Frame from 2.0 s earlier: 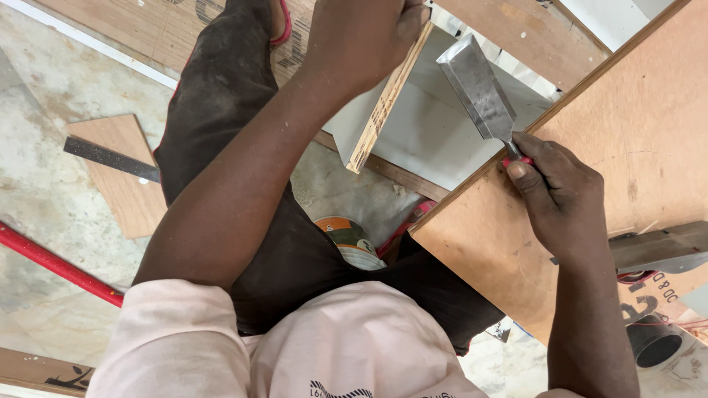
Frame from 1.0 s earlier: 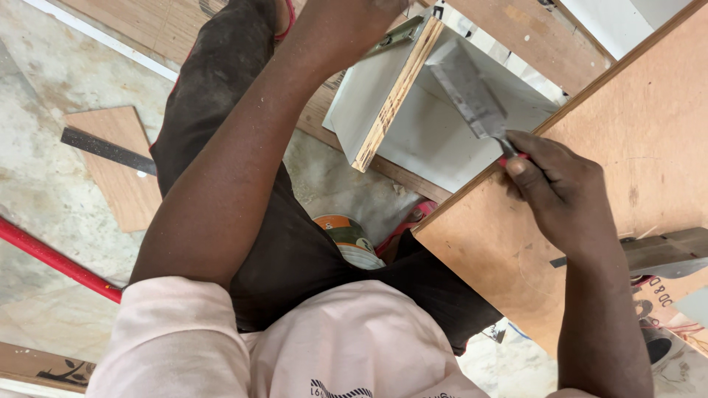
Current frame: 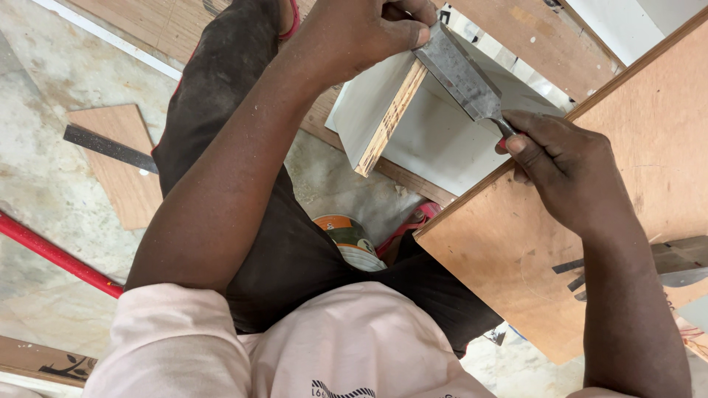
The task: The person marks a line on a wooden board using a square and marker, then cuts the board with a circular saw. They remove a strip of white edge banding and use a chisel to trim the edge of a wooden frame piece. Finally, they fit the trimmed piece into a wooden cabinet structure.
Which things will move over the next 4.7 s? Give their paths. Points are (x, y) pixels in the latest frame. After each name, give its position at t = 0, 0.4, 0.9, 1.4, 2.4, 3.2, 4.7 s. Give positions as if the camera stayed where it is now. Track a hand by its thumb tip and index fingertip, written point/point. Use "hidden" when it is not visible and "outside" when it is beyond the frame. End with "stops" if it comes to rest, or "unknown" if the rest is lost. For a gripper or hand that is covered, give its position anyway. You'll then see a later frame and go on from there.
wide chisel with blue and red handle: (503, 127) (505, 125) (511, 125) (504, 139) (523, 119) (516, 131) (639, 187)
left hand: (428, 33)/(426, 19) (428, 34)/(426, 19) (426, 38)/(425, 23) (426, 20)/(424, 19) (429, 31)/(419, 33) (418, 28)/(404, 30) unknown
right hand: (510, 140)/(503, 114) (512, 138)/(505, 116) (510, 140)/(511, 112) (502, 153)/(504, 124) (523, 135)/(524, 102) (520, 146)/(517, 118) (604, 191)/(612, 193)

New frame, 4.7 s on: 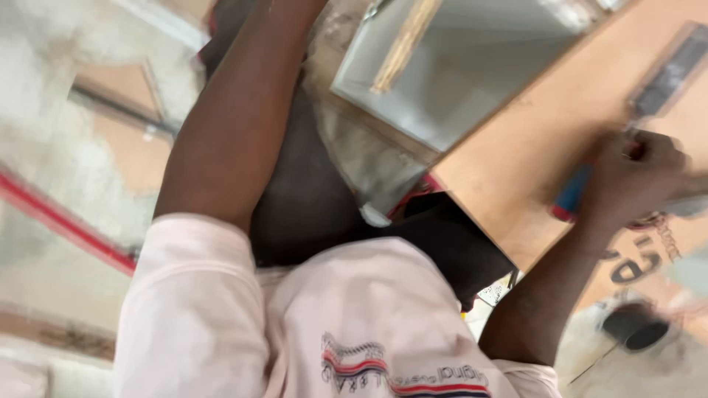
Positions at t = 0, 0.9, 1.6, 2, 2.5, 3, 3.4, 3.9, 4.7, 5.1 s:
white marbled edge banding strip: hidden (257, 127) (155, 46) (432, 133) (423, 97) (429, 84) (447, 57) (421, 88) (448, 28) (406, 96)

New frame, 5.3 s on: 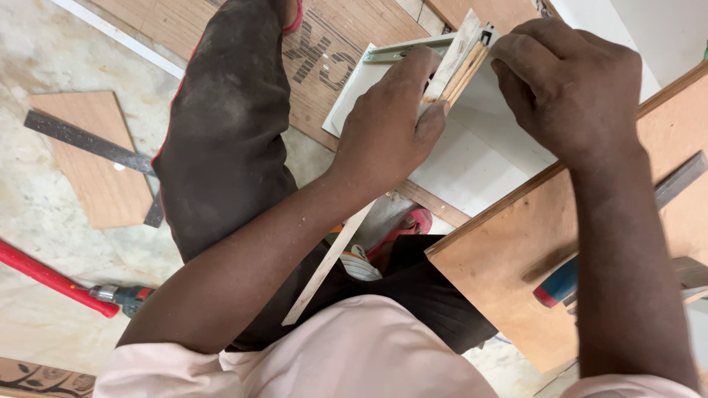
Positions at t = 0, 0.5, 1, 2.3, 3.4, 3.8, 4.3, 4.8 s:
white marbled edge banding strip: (366, 206) (363, 206) (363, 207) (367, 203) (377, 191) (380, 186) (393, 174) (472, 219)
left hand: (445, 108)/(429, 74) (440, 106)/(430, 67) (438, 106)/(428, 70) (440, 104)/(430, 69) (446, 102)/(434, 67) (447, 100)/(439, 64) (459, 90)/(454, 77) (560, 140)/(571, 103)
right hand: (508, 59)/(512, 59) (521, 65)/(500, 61) (506, 63)/(510, 61) (509, 58)/(511, 61) (503, 59)/(513, 59) (507, 69)/(508, 60) (643, 138)/(660, 138) (417, 294)/(401, 273)

